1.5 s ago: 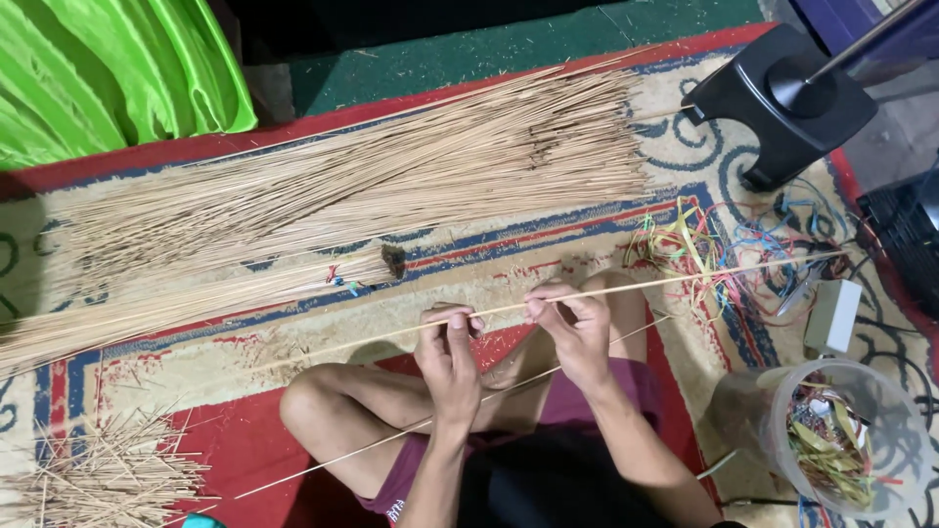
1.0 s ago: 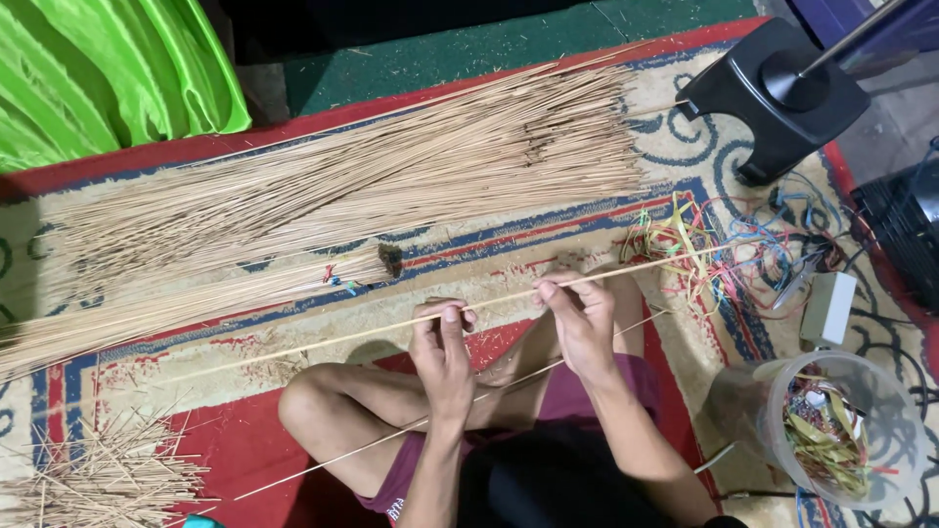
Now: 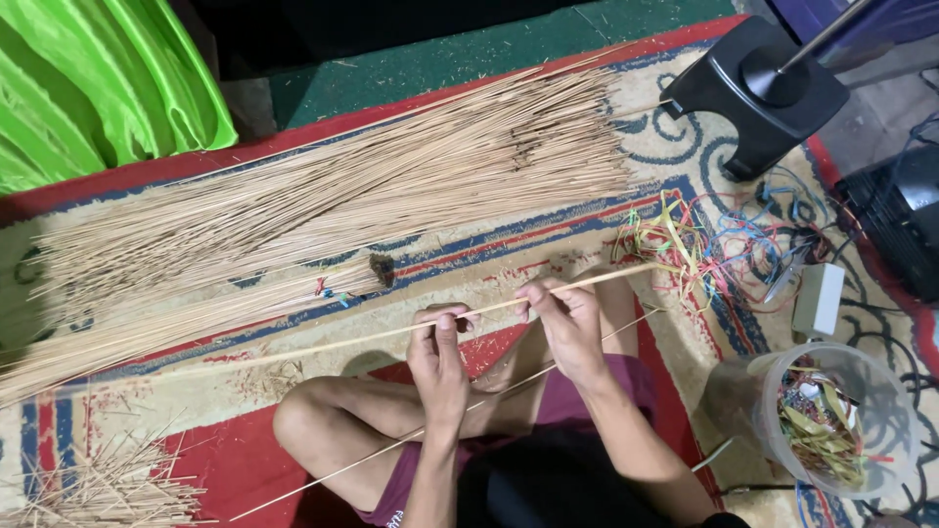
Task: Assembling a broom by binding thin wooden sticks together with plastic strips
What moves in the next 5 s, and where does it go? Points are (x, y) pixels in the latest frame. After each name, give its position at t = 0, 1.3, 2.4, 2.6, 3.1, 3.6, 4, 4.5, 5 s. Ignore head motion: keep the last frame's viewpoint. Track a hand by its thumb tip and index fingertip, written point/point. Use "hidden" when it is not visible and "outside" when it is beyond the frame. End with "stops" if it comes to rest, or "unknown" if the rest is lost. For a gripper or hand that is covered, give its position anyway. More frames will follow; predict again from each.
thin wooden stick: (411, 434) (411, 434) (411, 434) (411, 434) (411, 434) (411, 434) (411, 434) (400, 392) (370, 422)
thin wooden stick: (301, 352) (239, 391) (254, 368) (262, 363) (255, 353) (327, 380) (369, 402) (391, 396) (365, 417)
left hand: (441, 315)/(463, 311) (446, 323)/(454, 314) (463, 318)/(458, 307) (477, 318)/(470, 304) (465, 315)/(458, 299) (452, 350)/(473, 365) (479, 417)/(466, 368) (467, 377)/(469, 377) (437, 341)/(440, 352)
right hand: (532, 288)/(515, 295) (563, 291)/(529, 310) (533, 304)/(527, 318) (524, 308)/(528, 309) (537, 304)/(528, 304) (545, 321)/(545, 316) (606, 322)/(627, 316) (577, 341)/(574, 341) (565, 284)/(561, 298)

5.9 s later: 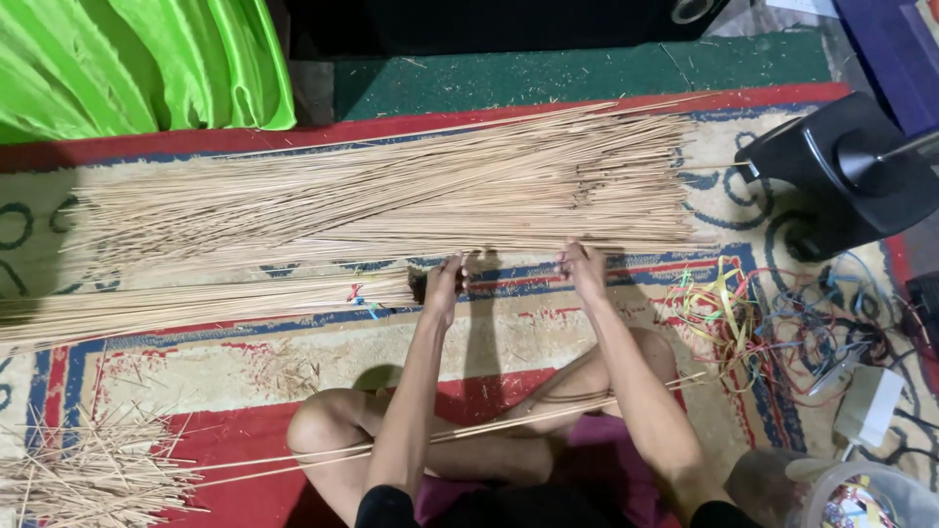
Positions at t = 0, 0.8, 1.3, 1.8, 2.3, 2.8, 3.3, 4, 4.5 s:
thin wooden stick: (425, 251) (682, 340) (731, 384) (762, 414) (764, 437) (779, 437) (744, 427) (700, 428) (672, 417)
left hand: (462, 252)/(468, 261) (402, 317)/(427, 312) (482, 361)/(507, 360) (506, 393)/(531, 388) (526, 431)/(541, 432) (525, 443)/(537, 432) (514, 417)/(536, 417) (519, 410)/(536, 413) (509, 406)/(524, 405)
right hand: (568, 243)/(561, 251) (769, 329)/(747, 320) (631, 352)/(618, 343) (614, 382)/(594, 380) (644, 401)/(620, 398) (637, 410)/(614, 413) (592, 402)/(596, 352) (576, 403)/(566, 376) (594, 400)/(583, 372)

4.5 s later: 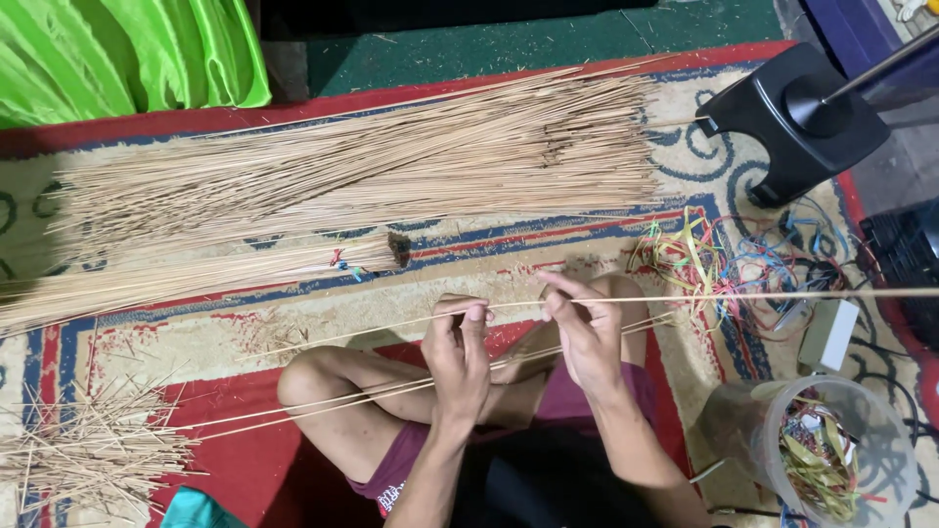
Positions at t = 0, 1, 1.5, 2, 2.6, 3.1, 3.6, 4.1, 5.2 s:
thin wooden stick: (616, 299) (524, 305) (508, 306) (439, 311) (432, 319) (399, 319) (366, 331) (336, 334) (270, 337)
left hand: (471, 304)/(485, 303) (459, 307)/(473, 305) (470, 306)/(483, 307) (460, 306)/(471, 304) (459, 307)/(474, 312) (452, 306)/(471, 311) (471, 309)/(485, 314) stops
right hand: (548, 295)/(539, 273) (552, 298)/(542, 281) (537, 299)/(537, 279) (544, 291)/(536, 275) (538, 304)/(524, 309) (544, 307)/(531, 303) (556, 296)/(544, 299) (545, 310)/(534, 308) (543, 307)/(531, 308)

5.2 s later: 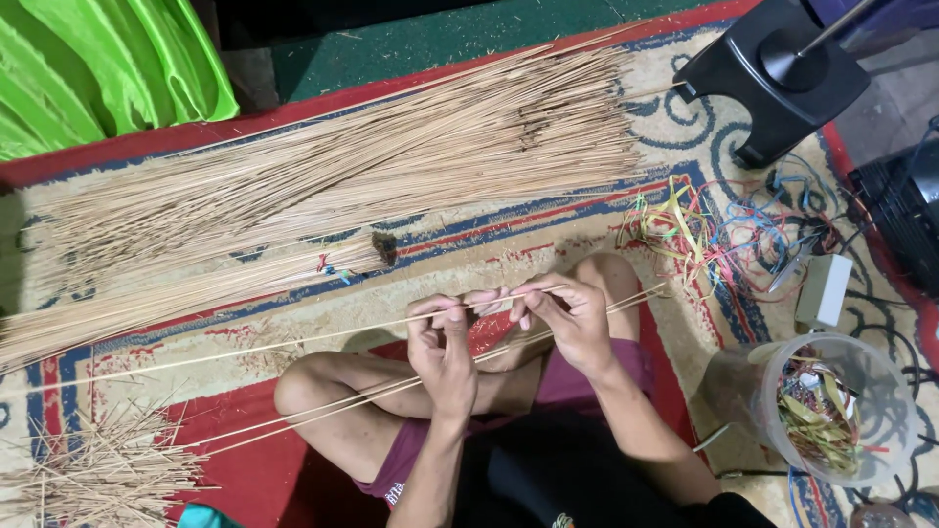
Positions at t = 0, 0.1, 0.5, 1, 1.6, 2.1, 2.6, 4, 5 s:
thin wooden stick: (249, 349) (250, 348) (250, 351) (252, 348) (260, 371) (261, 385) (272, 347) (261, 353) (361, 381)
left hand: (455, 303)/(455, 302) (441, 302)/(445, 300) (447, 300)/(451, 300) (432, 307)/(435, 303) (472, 313)/(478, 309) (445, 326)/(448, 321) (441, 324)/(445, 320) (446, 304)/(448, 296) (471, 385)/(470, 346)
right hand: (525, 294)/(513, 296) (523, 297)/(513, 299) (534, 287)/(526, 295) (544, 293)/(522, 298) (610, 265)/(550, 323) (553, 291)/(535, 299) (548, 311)/(537, 308) (550, 285)/(553, 281) (574, 316)/(594, 312)

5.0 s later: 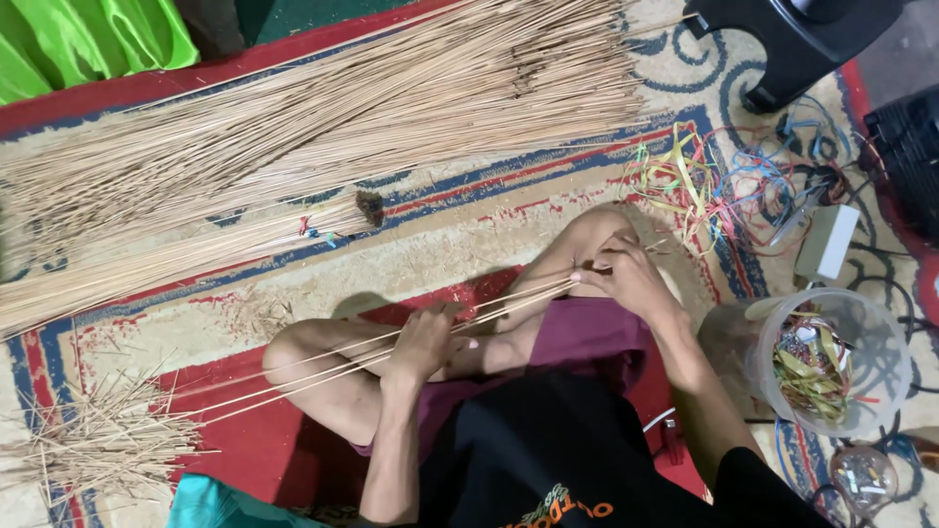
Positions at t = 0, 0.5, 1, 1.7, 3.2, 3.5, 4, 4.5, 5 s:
thin wooden stick: (367, 364) (374, 347) (373, 347) (375, 346) (434, 332) stops
thin wooden stick: (364, 359) (369, 346) (370, 347) (372, 347) (431, 331) stops
thin wooden stick: (352, 346) (367, 344) (367, 346) (370, 347) (437, 328) stops
thin wooden stick: hidden hidden hidden hidden (379, 151) (544, 138) (689, 189) (677, 194) (660, 222)
left hand: (465, 348)/(464, 308) (460, 324)/(465, 326) (460, 327)/(467, 330) (485, 320)/(486, 319) (402, 131)/(408, 145) (364, 148)/(389, 146) (425, 250)/(446, 248) (443, 264)/(469, 262) (422, 276)/(435, 269)
right hand: (571, 276)/(592, 272) (556, 288)/(552, 289) (663, 214)/(621, 225) (552, 273)/(572, 292) (498, 117)/(495, 123) (624, 125)/(614, 126) (609, 202)/(590, 205) (548, 232)/(535, 233) (526, 250)/(509, 255)

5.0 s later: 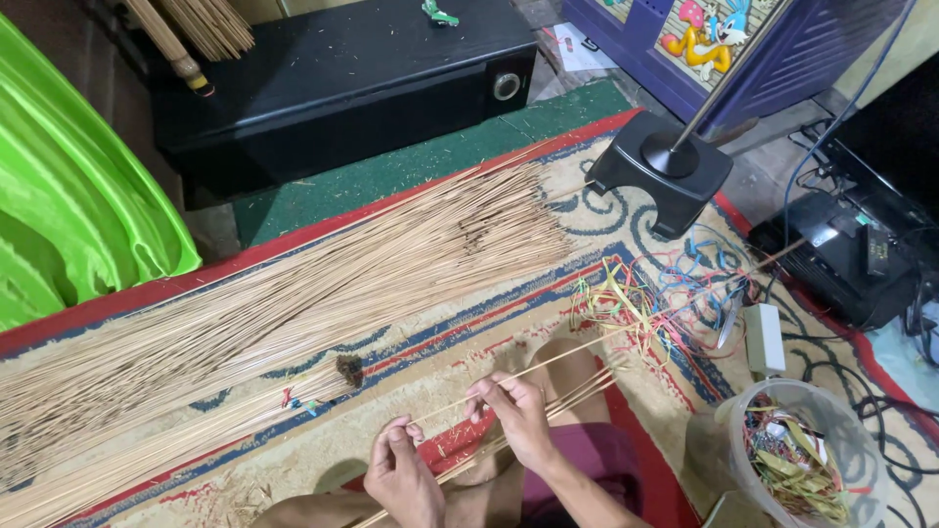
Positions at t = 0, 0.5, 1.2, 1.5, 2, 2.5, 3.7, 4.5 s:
thin wooden stick: (587, 345) (633, 337) (619, 282) (582, 308) (575, 320) (529, 347) (544, 358) (492, 388)
left hand: (392, 428)/(403, 420) (433, 417)/(440, 406) (425, 395)/(433, 387) (429, 384)/(440, 382) (427, 374)/(437, 368) (427, 399)/(434, 399) (411, 411)/(423, 418) (399, 425)/(414, 424)
right hand: (479, 388)/(467, 395) (467, 399)/(458, 405) (481, 357)/(477, 365) (463, 364)/(461, 371) (469, 353)/(466, 360) (459, 374)/(460, 383) (464, 389)/(470, 407) (466, 391)/(462, 373)

